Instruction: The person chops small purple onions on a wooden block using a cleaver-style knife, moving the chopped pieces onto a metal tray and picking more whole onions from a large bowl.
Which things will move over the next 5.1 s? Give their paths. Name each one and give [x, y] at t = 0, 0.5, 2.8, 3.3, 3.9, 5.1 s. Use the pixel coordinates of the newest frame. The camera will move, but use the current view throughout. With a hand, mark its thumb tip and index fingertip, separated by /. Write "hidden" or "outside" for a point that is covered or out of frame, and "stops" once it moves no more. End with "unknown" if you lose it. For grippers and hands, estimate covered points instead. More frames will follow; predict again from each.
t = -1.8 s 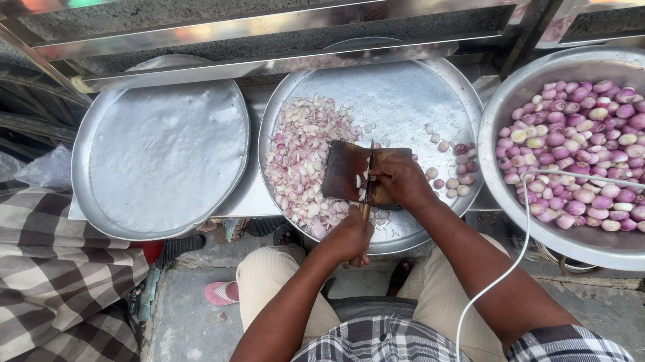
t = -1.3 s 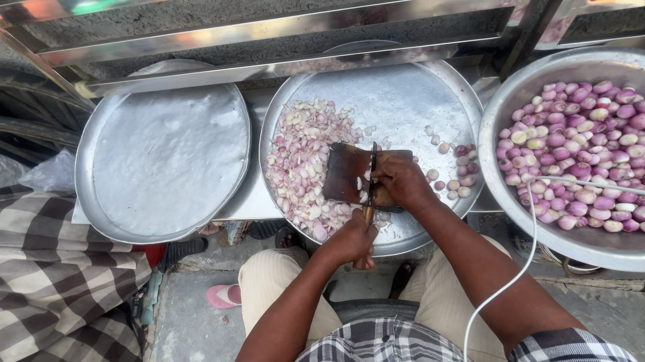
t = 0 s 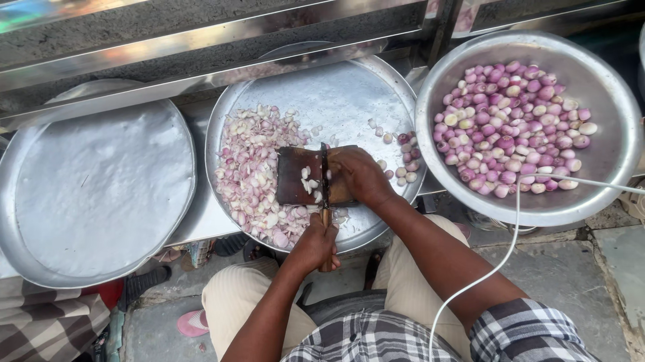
knife with wooden handle: [326, 196] [279, 190] [319, 161] [317, 194] [325, 192] [290, 181]
left hand: [335, 224]/[326, 223] [292, 220]/[280, 221] [342, 198]/[330, 199] [326, 221]/[315, 219] [337, 222]/[326, 222] [299, 215]/[286, 216]
right hand: [345, 167]/[338, 159] [386, 159]/[381, 151] [326, 182]/[321, 181] [332, 179]/[324, 175] [333, 179]/[330, 174] [379, 169]/[378, 165]

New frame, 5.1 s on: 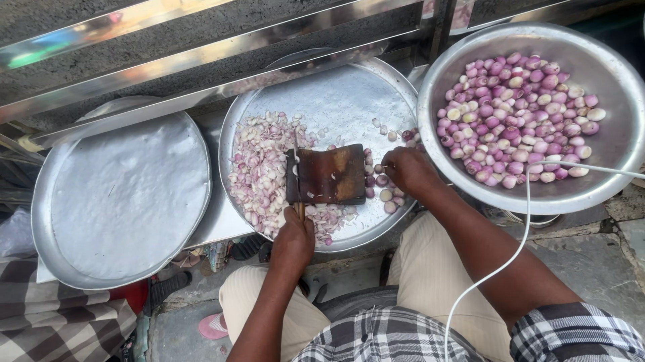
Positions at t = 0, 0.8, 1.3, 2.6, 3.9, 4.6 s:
knife with wooden handle: [298, 186] [314, 202] [327, 198] [333, 191] [321, 192] [330, 192]
left hand: [308, 219]/[296, 220] [323, 231]/[312, 231] [338, 225]/[331, 227] [344, 223]/[332, 222] [335, 221]/[325, 220] [341, 221]/[331, 221]
right hand: [386, 170]/[385, 166] [342, 183]/[337, 174] [343, 175]/[339, 168] [337, 175]/[335, 172] stops

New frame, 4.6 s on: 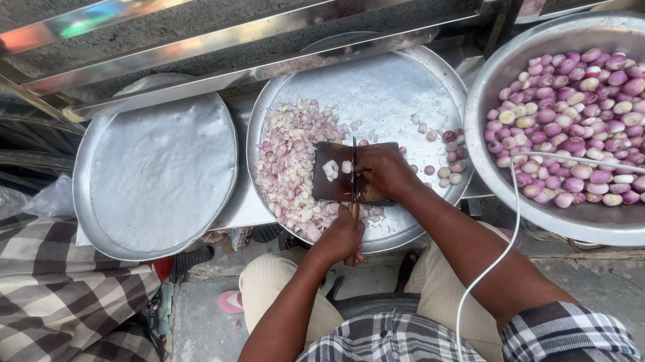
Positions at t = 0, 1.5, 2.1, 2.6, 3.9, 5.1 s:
knife with wooden handle: [355, 191] [352, 208] [336, 199] [354, 194] [356, 195] [360, 194]
small peeled purple onion: hidden [409, 200] [366, 174] [361, 175] [358, 179] [359, 173]
left hand: [363, 223]/[352, 221] [354, 238]/[344, 237] [342, 227]/[330, 226] [363, 223]/[354, 222] [363, 223]/[352, 219] [370, 221]/[365, 218]
right hand: [363, 174]/[360, 171] [409, 207]/[413, 196] [370, 181]/[365, 167] [366, 178]/[363, 169] stops

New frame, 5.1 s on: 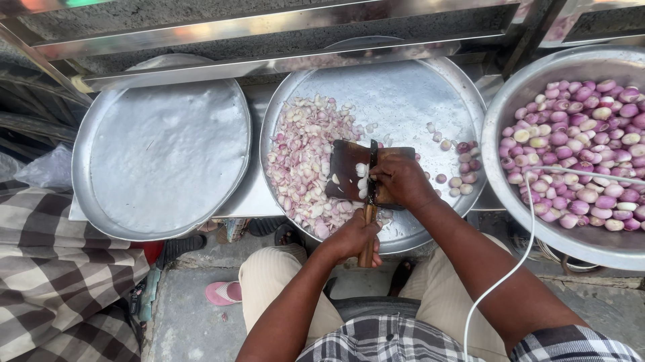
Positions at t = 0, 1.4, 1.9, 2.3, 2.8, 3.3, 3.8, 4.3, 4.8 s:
knife with wooden handle: [371, 195] [356, 196] [338, 178] [356, 218] [346, 203] [366, 188] [372, 191] [371, 189] [371, 197]
small peeled purple onion: hidden hidden hidden [425, 173] [376, 176] [372, 176] [375, 171] [372, 169] [371, 178]
left hand: [379, 223]/[373, 220] [361, 227]/[353, 225] [343, 213]/[330, 211] [354, 251]/[341, 247] [351, 232]/[341, 233] [371, 220]/[360, 218] [375, 223]/[364, 220] [379, 220]/[368, 219] [377, 227]/[367, 223]
right hand: [376, 176]/[374, 171] [378, 178]/[376, 167] [451, 189]/[460, 171] [432, 181]/[430, 169] [377, 180]/[379, 172] [377, 180]/[375, 173] [377, 173]/[375, 168] [379, 174]/[378, 169] [378, 180]/[376, 176]

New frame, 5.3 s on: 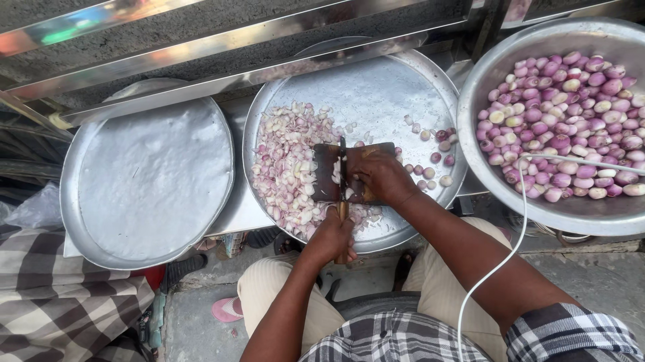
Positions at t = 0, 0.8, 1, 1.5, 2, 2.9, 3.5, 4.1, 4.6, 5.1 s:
knife with wooden handle: [343, 191] [357, 187] [351, 186] [345, 191] [293, 171] [348, 193] [356, 182] [352, 179] [357, 194] [347, 188]
small peeled purple onion: [346, 170] [361, 168] [352, 167] hidden hidden hidden hidden hidden hidden hidden
small peeled purple onion: hidden hidden hidden hidden hidden [355, 173] [360, 163] [358, 160] [358, 171] [348, 167]
left hand: [354, 219]/[344, 217] [365, 216]/[354, 213] [362, 215]/[353, 214] [349, 222]/[339, 223] [298, 199]/[285, 200] [354, 222]/[346, 222] [363, 215]/[353, 212] [364, 213]/[357, 212] [366, 222]/[360, 220] [355, 215]/[345, 213]
right hand: [359, 175]/[355, 171] [364, 173]/[360, 169] [358, 172]/[356, 167] [391, 155]/[389, 143] [422, 165]/[419, 161] [364, 174]/[364, 167] [360, 168]/[359, 166] [362, 167]/[359, 165] [362, 173]/[362, 170] [360, 175]/[354, 171]

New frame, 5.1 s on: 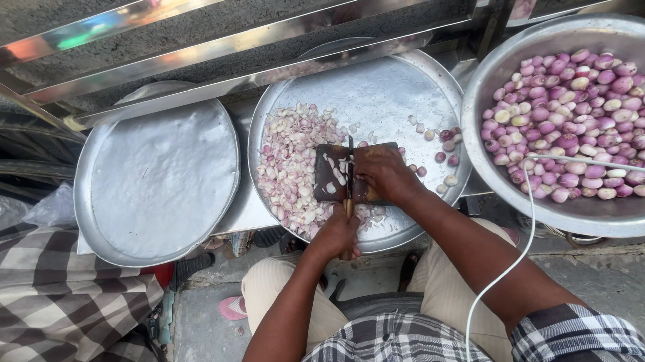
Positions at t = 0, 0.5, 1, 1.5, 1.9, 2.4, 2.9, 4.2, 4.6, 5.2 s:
knife with wooden handle: [350, 189] [355, 191] [351, 197] [298, 168] [327, 195] [298, 178] [312, 187] [355, 185] [356, 191] [360, 190]
small peeled purple onion: hidden hidden hidden hidden hidden [401, 162] [379, 160] [361, 169] stops
left hand: [358, 216]/[348, 214] [364, 220]/[350, 217] [353, 225]/[343, 223] [299, 199]/[287, 196] [330, 225]/[318, 222] [304, 208]/[293, 207] [319, 215]/[308, 215] [362, 216]/[350, 215] [364, 222]/[350, 217] [368, 221]/[358, 218]
right hand: [362, 176]/[356, 172] [363, 176]/[361, 172] [407, 154]/[400, 143] [412, 167]/[413, 159] [404, 172]/[398, 163] [404, 166]/[404, 157] [380, 163]/[377, 155] [363, 170]/[359, 165] [363, 172]/[360, 168] [366, 174]/[362, 170]

